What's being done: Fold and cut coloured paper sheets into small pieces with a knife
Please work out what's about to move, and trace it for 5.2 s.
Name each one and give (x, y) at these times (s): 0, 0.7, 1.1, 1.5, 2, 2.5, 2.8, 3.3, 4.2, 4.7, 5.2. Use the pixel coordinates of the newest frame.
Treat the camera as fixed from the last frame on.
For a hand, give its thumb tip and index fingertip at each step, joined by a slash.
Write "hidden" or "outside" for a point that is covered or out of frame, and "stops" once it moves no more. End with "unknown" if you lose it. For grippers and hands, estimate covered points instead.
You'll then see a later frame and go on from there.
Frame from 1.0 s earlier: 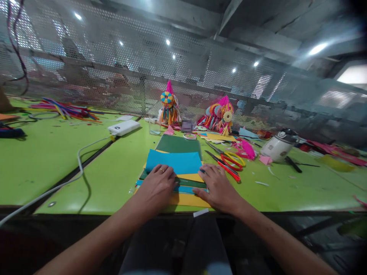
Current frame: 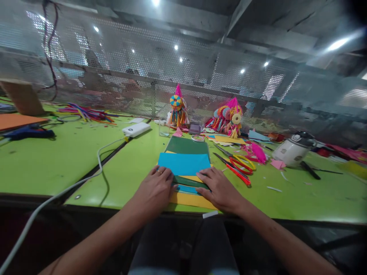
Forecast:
folded blue paper sheet: (184, 163) (184, 164) (185, 164) (185, 165) (188, 158) (188, 164) (189, 164) (183, 164) (189, 164) stops
folded yellow paper sheet: (191, 178) (191, 178) (191, 178) (191, 178) (191, 178) (197, 175) (197, 175) (191, 175) (195, 167) (197, 167) (202, 165)
red utility knife: (236, 173) (236, 173) (236, 173) (236, 173) (236, 173) (236, 173) (236, 173) (236, 173) (236, 173) (232, 159) (230, 151)
left hand: (177, 185)/(173, 183) (163, 184)/(159, 180) (163, 177)/(158, 179) (162, 173)/(157, 176) (166, 165)/(165, 156) (169, 156)/(166, 150) (167, 158)/(165, 153) (163, 162)/(160, 156) (190, 161)/(194, 161) (192, 159)/(193, 157) (193, 160)/(193, 157)
right hand: (196, 190)/(196, 176) (198, 189)/(197, 178) (202, 158)/(202, 156) (202, 160)/(202, 157) (207, 152)/(211, 154) (208, 163)/(212, 164) (209, 166)/(210, 158) (206, 162)/(204, 153) (227, 150)/(227, 153) (231, 169)/(233, 168) (221, 162)/(220, 161)

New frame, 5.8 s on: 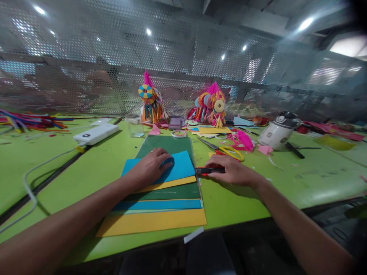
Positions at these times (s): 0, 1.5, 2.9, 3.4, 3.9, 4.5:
folded yellow paper sheet: (169, 183) (169, 185) (166, 186) (166, 185) (159, 189) (158, 192)
red utility knife: (210, 171) (216, 180) (207, 183) (204, 182) (208, 178) (209, 178)
left hand: (172, 164)/(173, 160) (174, 166)/(174, 163) (173, 166)/(174, 164) (172, 166)/(174, 165) (173, 171)/(172, 166) (168, 172)/(170, 166)
right hand: (209, 174)/(206, 171) (218, 187)/(210, 181) (209, 188)/(203, 183) (205, 188)/(199, 184) (210, 183)/(201, 176) (212, 182)/(205, 177)

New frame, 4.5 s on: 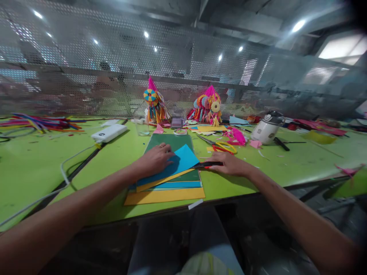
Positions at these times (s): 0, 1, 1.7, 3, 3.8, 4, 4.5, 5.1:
folded yellow paper sheet: (165, 180) (162, 181) (161, 182) (164, 183) (157, 186) (154, 188) (152, 190) (174, 177)
red utility knife: (206, 165) (203, 167) (198, 171) (195, 171) (185, 178) (177, 179) (172, 183) (217, 179)
left hand: (172, 163)/(174, 159) (170, 162)/(173, 161) (170, 162)/(173, 162) (153, 166)/(159, 169) (152, 167)/(159, 169) (152, 167)/(159, 169) (152, 167)/(159, 169) (167, 173)/(159, 170)
right hand: (209, 168)/(203, 165) (204, 171)/(198, 167) (199, 176)/(192, 171) (197, 175)/(189, 171) (185, 181)/(178, 177) (179, 183)/(175, 180) (173, 186)/(169, 183) (220, 185)/(212, 179)

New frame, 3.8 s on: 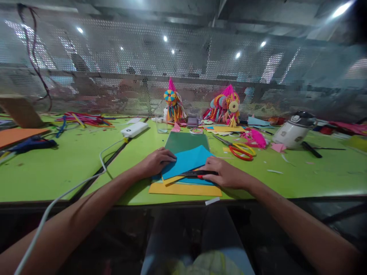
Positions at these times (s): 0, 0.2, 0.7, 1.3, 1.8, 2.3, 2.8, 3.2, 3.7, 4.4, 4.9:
folded blue paper sheet: (185, 162) (185, 162) (185, 163) (190, 161) (193, 158) (192, 156) (194, 157) (193, 158) (196, 159) stops
folded yellow paper sheet: (174, 180) (172, 181) (170, 182) (190, 173) (201, 168) (189, 172) (198, 169) stops
red utility knife: (201, 174) (194, 174) (189, 177) (235, 179) (240, 171) (243, 166) (241, 167) (238, 164) (236, 166) (232, 169) (223, 171)
left hand: (171, 161)/(176, 164) (171, 161)/(176, 164) (171, 161)/(177, 164) (184, 168)/(177, 165) (195, 168)/(184, 164) (186, 155)/(182, 156) (194, 165)/(192, 149) (189, 165)/(189, 158) (190, 165)/(195, 160) stops
right hand: (202, 177)/(195, 173) (196, 178)/(191, 175) (191, 181)/(187, 178) (237, 184)/(229, 178) (244, 174)/(237, 170) (246, 170)/(240, 164) (245, 170)/(238, 164) (242, 167)/(234, 162) (240, 170)/(231, 166) (233, 173)/(225, 169) (225, 174)/(217, 171)

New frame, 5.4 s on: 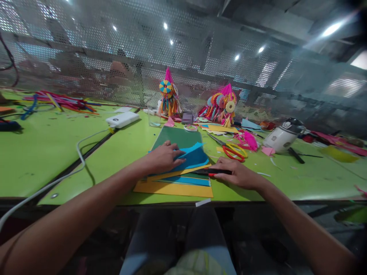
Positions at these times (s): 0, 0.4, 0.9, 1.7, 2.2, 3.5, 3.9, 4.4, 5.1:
folded blue paper sheet: (186, 160) (179, 161) (179, 161) (180, 161) (180, 161) (182, 161) (178, 162) (177, 163) (186, 127)
folded yellow paper sheet: (180, 173) (178, 172) (176, 173) (173, 174) (165, 177) (192, 170) (175, 173) (170, 169) (170, 169)
red utility knife: (213, 173) (208, 171) (202, 174) (191, 180) (173, 187) hidden (238, 161) stops
left hand: (184, 162)/(184, 156) (173, 156)/(177, 159) (168, 159)/(176, 159) (169, 160)/(177, 161) (169, 160)/(177, 161) (179, 173)/(180, 161) (183, 153)/(179, 154) (185, 153)/(180, 154) (201, 140)/(194, 148)
right hand: (215, 176)/(206, 170) (208, 175)/(202, 170) (206, 177)/(198, 173) (194, 181)/(187, 177) (177, 189)/(172, 185) (191, 162)/(186, 148) (204, 165)/(193, 151) (205, 159)/(198, 163) (205, 139)/(200, 139)

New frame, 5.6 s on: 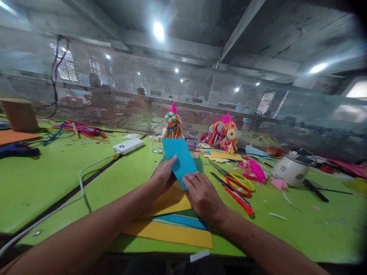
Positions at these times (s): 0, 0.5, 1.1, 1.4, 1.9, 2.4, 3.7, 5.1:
folded blue paper sheet: (182, 161) (183, 163) (181, 165) (182, 165) (182, 165) (175, 183) (192, 182) (193, 182)
right hand: (187, 190)/(178, 181) (185, 191)/(179, 188) (188, 190)/(185, 177) (186, 193)/(187, 177) (189, 190)/(189, 194) (178, 211)/(184, 218) (200, 170)/(199, 165) (201, 168)/(200, 168)

